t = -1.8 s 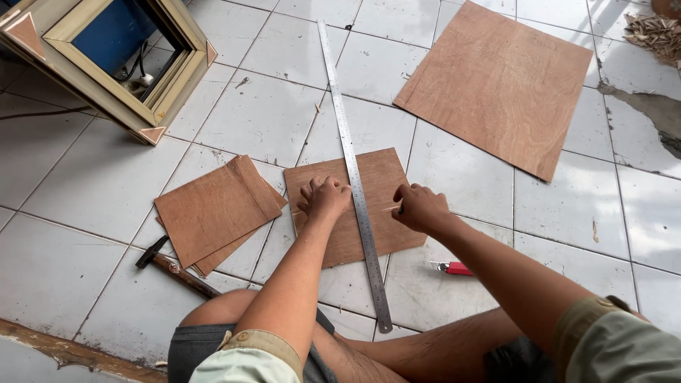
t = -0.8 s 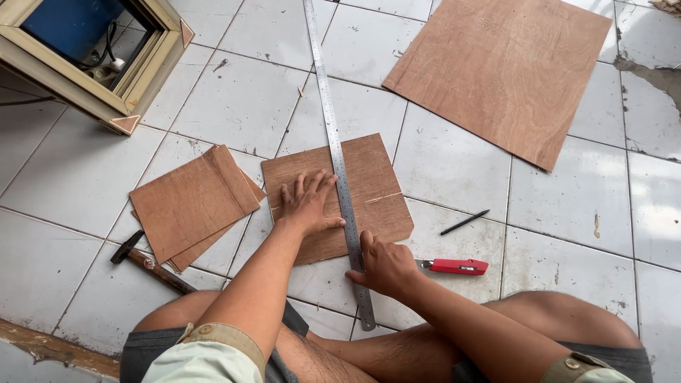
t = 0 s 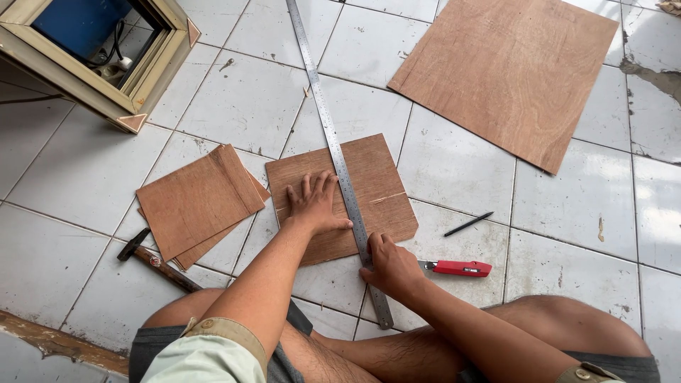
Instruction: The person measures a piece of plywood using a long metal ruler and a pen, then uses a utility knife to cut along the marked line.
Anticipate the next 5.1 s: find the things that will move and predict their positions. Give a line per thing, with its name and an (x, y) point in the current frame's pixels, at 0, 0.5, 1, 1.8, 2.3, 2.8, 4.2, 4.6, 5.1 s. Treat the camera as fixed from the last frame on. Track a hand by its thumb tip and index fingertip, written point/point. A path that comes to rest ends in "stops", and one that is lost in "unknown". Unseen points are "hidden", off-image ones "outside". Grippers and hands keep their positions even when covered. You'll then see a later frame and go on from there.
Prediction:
left hand: (349, 226)/(336, 180) (352, 211)/(340, 174) (352, 214)/(337, 172) (353, 212)/(338, 173) (353, 214)/(337, 172) (355, 221)/(338, 173) (356, 226)/(337, 168) stops
right hand: (366, 272)/(375, 253) (359, 270)/(381, 267) (367, 271)/(378, 265) (367, 270)/(381, 263) (365, 274)/(383, 264) (364, 273)/(386, 269) (366, 274)/(379, 266) (367, 274)/(379, 267) (369, 274)/(386, 269)

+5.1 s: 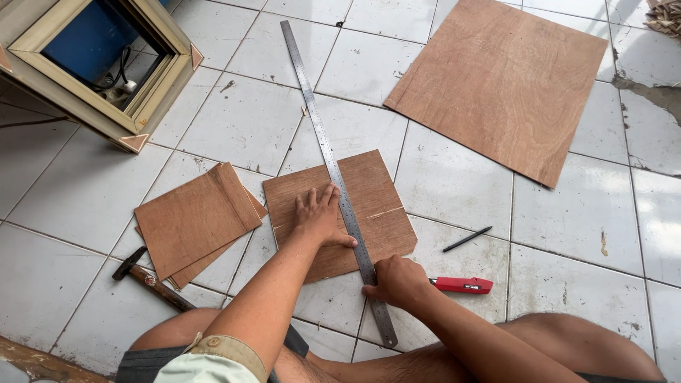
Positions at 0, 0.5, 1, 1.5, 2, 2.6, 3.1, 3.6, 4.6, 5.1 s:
long metal ruler: (334, 172) (336, 174) (333, 172) (333, 168) (333, 171) (335, 179) (334, 180) (336, 187) (332, 188) (316, 187)
red utility knife: (458, 284) (447, 285) (411, 252) (363, 172) (341, 164) (347, 175) (353, 200) (367, 248) (382, 243) (396, 220)
left hand: (356, 243)/(336, 190) (359, 245)/(338, 191) (358, 243)/(337, 189) (362, 246)/(337, 187) (361, 247)/(336, 191) (363, 252)/(337, 195) (355, 257)/(337, 197) (353, 255)/(337, 201) (359, 286)/(359, 236) (349, 286)/(344, 230)
right hand: (368, 291)/(385, 286) (458, 305)/(450, 271) (400, 240)/(402, 237) (357, 172)/(359, 181) (336, 166)/(347, 178) (338, 184)/(349, 193) (342, 205)/(354, 213) (361, 256)/(371, 265) (375, 263)/(388, 242) (380, 223)/(399, 222)

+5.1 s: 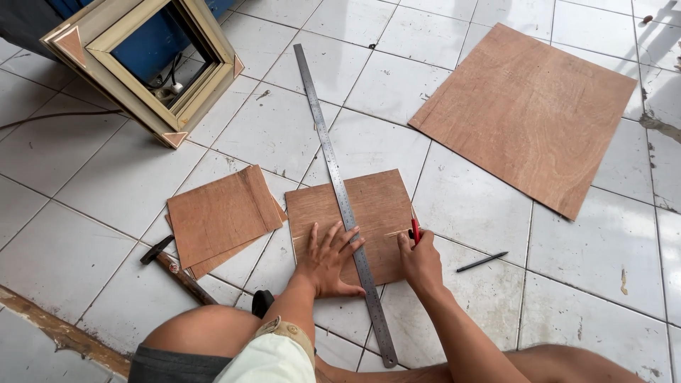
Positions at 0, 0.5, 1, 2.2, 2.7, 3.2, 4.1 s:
long metal ruler: (340, 194) (341, 187) (340, 187) (334, 192) (333, 183) stops
red utility knife: (416, 233) (369, 178) (363, 179) (396, 307) (383, 206) (360, 179) (403, 301)
left hand: (364, 292)/(363, 238) (370, 292)/(367, 237) (371, 284)/(363, 232) stops
right hand: (400, 235)/(417, 236) (364, 179)/(369, 196) (357, 182)/(363, 201) (392, 316)/(403, 327) (374, 210)/(379, 225) (356, 180)/(364, 196) (399, 309)/(409, 323)

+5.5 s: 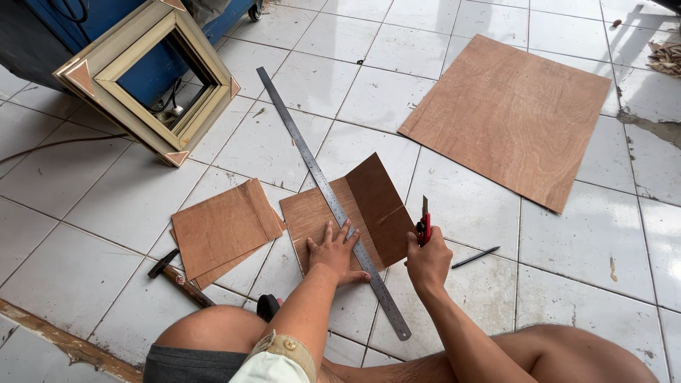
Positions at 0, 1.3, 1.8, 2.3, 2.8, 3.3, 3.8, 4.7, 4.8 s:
long metal ruler: (329, 195) (314, 207) (314, 207) (314, 207) (314, 207) (328, 195) (355, 165) (380, 155) (378, 155)
red utility knife: (425, 227) (395, 270) (398, 266) (401, 262) (403, 258) (385, 268) (428, 236) (439, 241) (437, 238)
small plywood panel: (330, 234) (327, 243) (327, 243) (327, 243) (327, 243) (331, 236) (347, 247) (339, 260) (339, 259)
narrow plywood strip: (381, 209) (208, 181) outside outside outside hidden hidden hidden hidden
left hand: (370, 275)/(357, 233) (183, 223)/(192, 215) outside outside (330, 212)/(331, 233) (344, 243)/(329, 226) (360, 277)/(347, 229) stops
right hand: (412, 234)/(419, 234) (386, 269)/(381, 265) unknown

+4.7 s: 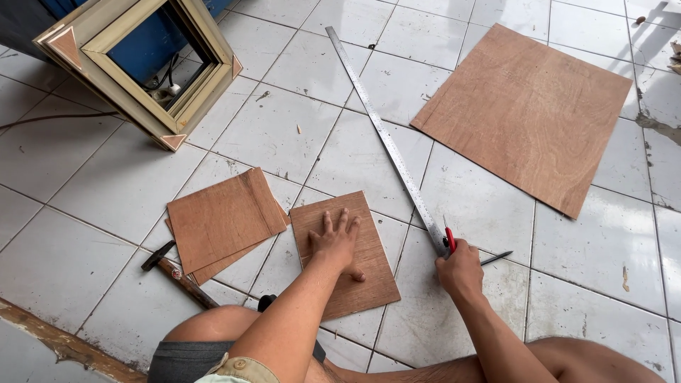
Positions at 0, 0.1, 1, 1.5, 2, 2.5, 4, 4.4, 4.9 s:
long metal ruler: (390, 148) (389, 147) (395, 156) (395, 156) (395, 156) (395, 156) (394, 151) (314, 189) (457, 253)
red utility knife: (450, 240) (449, 237) (371, 199) (371, 203) (388, 254) (457, 237) (547, 240) (512, 268) (505, 261)
small plywood panel: (344, 254) (344, 254) (345, 257) (345, 258) (342, 257) (347, 253) (360, 214) stops
left hand: (364, 279)/(355, 221) (362, 277)/(357, 219) (362, 279)/(357, 220) (350, 268)/(355, 221) (362, 280)/(354, 226) (341, 296)/(350, 237) (346, 177)/(356, 180) (311, 196)/(336, 196) (417, 277)/(409, 266)
right hand: (442, 262)/(454, 244) (436, 255)/(452, 239) (366, 207)/(375, 216) (366, 210)/(375, 219) (387, 262)/(394, 272) (448, 261)/(457, 256) (540, 271)/(538, 257) (522, 296)/(514, 288) (512, 294)/(502, 266)

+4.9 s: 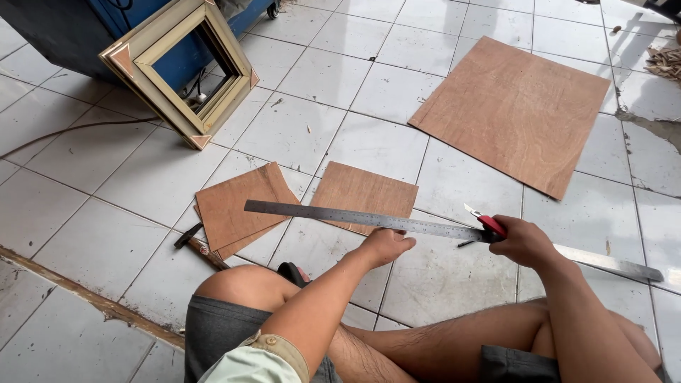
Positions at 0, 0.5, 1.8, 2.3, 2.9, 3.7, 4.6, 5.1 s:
long metal ruler: (452, 232) (492, 250) (495, 262) (496, 264) (493, 267) (487, 265) (497, 265) (488, 260)
black pen: (468, 243) (468, 243) (468, 243) (468, 243) (468, 243) (468, 243) (489, 229) (499, 223)
red utility knife: (491, 226) (502, 240) (506, 245) (502, 244) (448, 197) (441, 204) stops
left hand: (415, 241)/(407, 236) (371, 244)/(364, 226) (341, 212)/(306, 206) (342, 209)/(308, 205) (337, 206)/(311, 206) stops
right hand: (497, 253)/(489, 232) (518, 271)/(507, 249) (518, 272)/(514, 263) (508, 268)/(508, 261) (453, 217)/(458, 200) (418, 236)/(418, 224) (476, 233)/(474, 222) (498, 234)/(505, 232)

